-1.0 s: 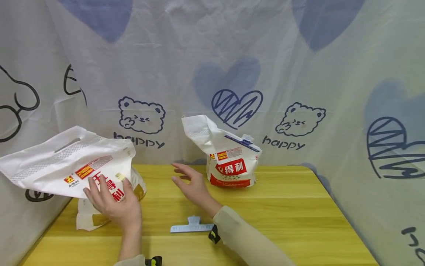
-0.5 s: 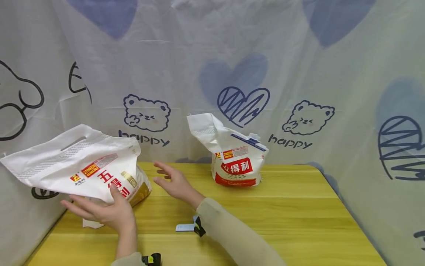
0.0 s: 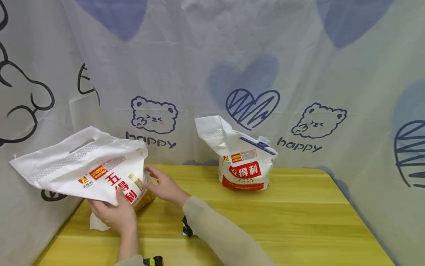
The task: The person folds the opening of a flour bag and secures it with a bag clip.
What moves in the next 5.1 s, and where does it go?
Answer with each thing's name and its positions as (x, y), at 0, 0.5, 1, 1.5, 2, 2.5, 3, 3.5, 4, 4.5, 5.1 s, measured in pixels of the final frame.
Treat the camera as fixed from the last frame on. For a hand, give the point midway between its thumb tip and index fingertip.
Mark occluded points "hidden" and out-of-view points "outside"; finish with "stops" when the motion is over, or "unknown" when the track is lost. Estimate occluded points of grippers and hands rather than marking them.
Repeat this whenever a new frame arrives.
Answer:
white flour bag with gold band: (110, 180) (110, 180) (111, 181) (123, 175) (136, 170) (145, 168) (159, 167) (170, 166) stops
left hand: (108, 185) (113, 184) (113, 185) (125, 180) (138, 176) (145, 175) (158, 173) (169, 173) (171, 173) (160, 169) (151, 156)
right hand: (146, 171) (145, 167) (142, 172) (152, 170) (163, 169) (172, 169) (184, 168) (194, 170) (197, 171) (200, 171) (206, 166)

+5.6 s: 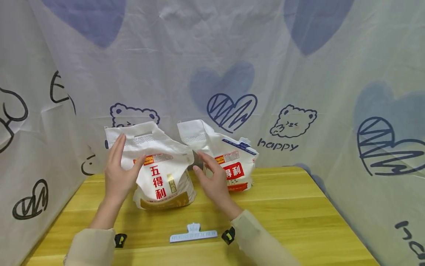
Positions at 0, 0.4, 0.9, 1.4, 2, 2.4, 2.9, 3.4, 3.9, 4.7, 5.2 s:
left hand: (137, 145) (144, 134) (154, 128) (159, 127) (159, 130) (157, 132) (154, 138) (151, 145) (149, 149) (146, 151) (150, 149)
right hand: (196, 158) (195, 149) (189, 146) (185, 146) (184, 148) (183, 150) (184, 150) (185, 152) (186, 152) (183, 154) (181, 155)

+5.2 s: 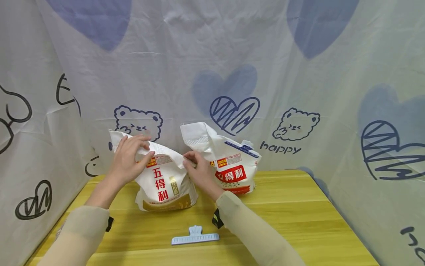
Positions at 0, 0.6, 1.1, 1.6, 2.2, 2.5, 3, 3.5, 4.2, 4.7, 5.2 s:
right hand: (184, 157) (183, 156) (183, 157) (184, 157) (185, 157) (185, 158) (190, 160) (192, 169) (195, 190) (197, 202) (196, 215)

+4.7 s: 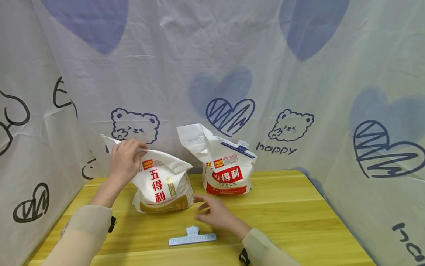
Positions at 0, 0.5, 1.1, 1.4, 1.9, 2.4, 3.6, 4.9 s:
light blue bag clip: (193, 238) (193, 238) (193, 238) (192, 237) (192, 236) (194, 233) (189, 214) (186, 168)
right hand: (194, 202) (193, 215) (193, 224) (193, 224) (194, 224) (193, 222) (193, 204) (192, 166)

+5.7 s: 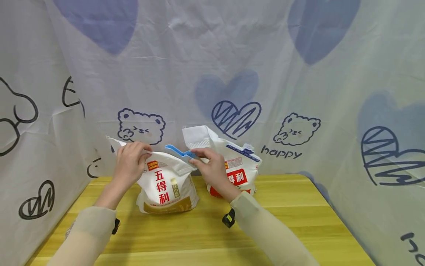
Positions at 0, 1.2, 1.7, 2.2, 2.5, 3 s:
light blue bag clip: (181, 154) (172, 154) (172, 155) (168, 155) stops
right hand: (190, 155) (180, 153) (179, 154) (176, 155) stops

